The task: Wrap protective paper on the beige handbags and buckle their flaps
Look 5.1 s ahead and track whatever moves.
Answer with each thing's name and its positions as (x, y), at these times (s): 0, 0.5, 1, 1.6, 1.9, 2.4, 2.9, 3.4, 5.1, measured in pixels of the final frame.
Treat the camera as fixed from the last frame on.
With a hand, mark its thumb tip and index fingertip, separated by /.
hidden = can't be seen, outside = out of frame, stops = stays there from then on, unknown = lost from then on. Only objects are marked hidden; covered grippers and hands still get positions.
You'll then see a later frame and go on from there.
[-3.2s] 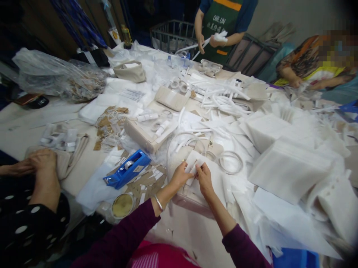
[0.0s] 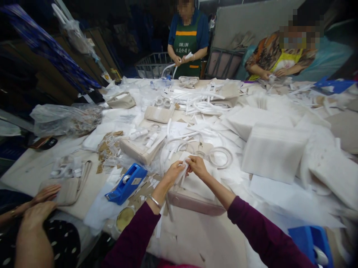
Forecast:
white protective paper wrap: (183, 164) (188, 164) (188, 170) (191, 171) (191, 170) (186, 171) (185, 166) (188, 165) (178, 171)
piece of clear tape: hidden hidden hidden outside outside (200, 178) (189, 168) (191, 165) hidden
left hand: (187, 165)/(187, 165) (189, 168)/(189, 168) (193, 171)/(191, 167) (196, 172)/(190, 165) (197, 171)/(190, 166) (191, 172)/(186, 161) (190, 171)/(190, 166) (190, 170)/(189, 165) (180, 173)/(182, 174)
right hand: (186, 161)/(187, 165) (191, 163)/(191, 159) outside outside outside (204, 181)/(204, 185) (193, 169)/(193, 172) (193, 170)/(190, 166) (179, 176)/(181, 178)

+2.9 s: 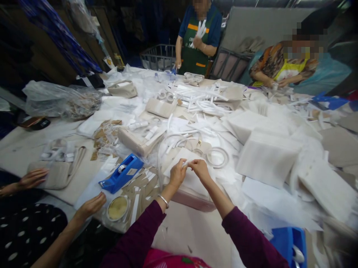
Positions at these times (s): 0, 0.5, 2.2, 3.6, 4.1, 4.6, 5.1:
white protective paper wrap: (183, 162) (185, 160) (176, 166) (180, 165) (184, 165) (185, 166) (180, 163)
piece of clear tape: hidden hidden hidden hidden hidden outside (226, 216)
left hand: (187, 166)/(188, 162) (187, 165)/(187, 161) (178, 168)/(179, 169) (182, 174)/(179, 170) (183, 174)/(180, 169) (184, 175)/(181, 170) (181, 173)/(175, 168)
right hand: (190, 165)/(190, 168) (190, 166)/(187, 163) (176, 171)/(177, 173) (182, 166)/(183, 168) outside outside (258, 260)/(253, 264)

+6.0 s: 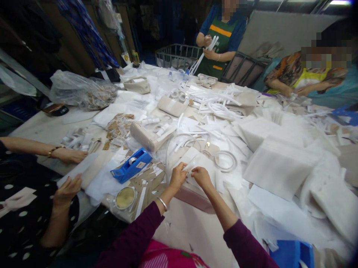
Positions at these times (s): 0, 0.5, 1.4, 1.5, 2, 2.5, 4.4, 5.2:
paper-wrapped beige strap: (220, 181) (220, 181) (220, 181) (220, 181) (220, 181) (212, 185) (222, 161) (251, 188)
left hand: (187, 171)/(188, 168) (187, 170)/(187, 161) (176, 163)/(177, 159) (178, 165)/(179, 161) (182, 170)/(181, 163) (181, 171)/(180, 164) (223, 183)/(222, 167) (261, 205)/(256, 198)
right hand: (193, 174)/(191, 174) (191, 168)/(189, 164) (226, 180)/(226, 174) (228, 185)/(229, 181) (224, 189)/(222, 181) (220, 191)/(216, 182) unknown

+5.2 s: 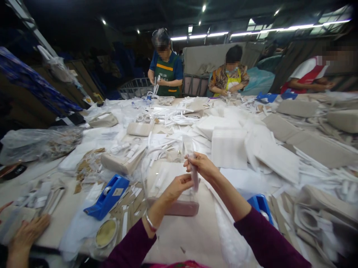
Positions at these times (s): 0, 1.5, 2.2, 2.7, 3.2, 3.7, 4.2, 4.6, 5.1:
paper-wrapped beige strap: (192, 168) (187, 178) (189, 166) (186, 158) (184, 152) (181, 161) stops
left hand: (192, 175)/(196, 174) (187, 178)/(186, 174) (190, 166)/(193, 162) unknown
right hand: (187, 159)/(186, 159) (194, 179)/(190, 177) (192, 178)/(191, 179) unknown

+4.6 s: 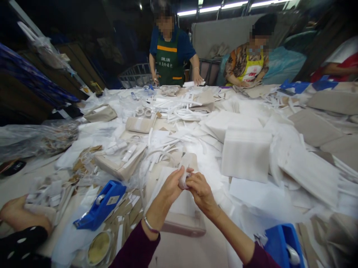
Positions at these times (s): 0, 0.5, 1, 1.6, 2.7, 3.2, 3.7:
paper-wrapped beige strap: (184, 179) (184, 180) (186, 179) (183, 182) (187, 182) (193, 196) (196, 200)
left hand: (184, 168)/(193, 170) (185, 170)/(190, 171) (183, 171)/(187, 175) (184, 169)/(187, 175) (182, 170)/(183, 176) (185, 179)/(185, 182) (186, 187)/(184, 189)
right hand: (189, 186)/(185, 188) (186, 188)/(186, 189) (183, 190)/(181, 189) (187, 186)/(183, 188) (188, 184)/(189, 186) (194, 194)/(197, 187) (193, 208)/(195, 207)

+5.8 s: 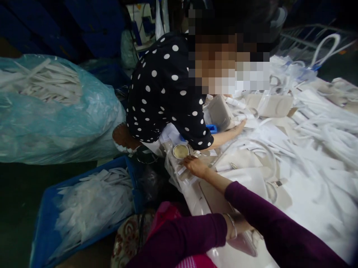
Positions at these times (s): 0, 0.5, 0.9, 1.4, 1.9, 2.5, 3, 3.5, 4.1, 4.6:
beige handbag: hidden hidden hidden (240, 193) (240, 192) (234, 189) (241, 192) (241, 192) (235, 192) (231, 189)
paper-wrapped beige strap: hidden hidden hidden (274, 222) (272, 222) (264, 219) (267, 222) (268, 221) (263, 224) (259, 220)
thin beige strip: hidden hidden (235, 163) (290, 250) (266, 235) (259, 227) (264, 225) (268, 223) (262, 217) (257, 213)
right hand: (188, 166)/(186, 167) (187, 167)/(185, 167) (239, 168)/(238, 170) (299, 260)/outside (269, 237)/(283, 251) (261, 230)/(265, 235) (265, 228)/(265, 228) (271, 232)/(267, 226) (268, 220)/(266, 224) (265, 216)/(263, 217)

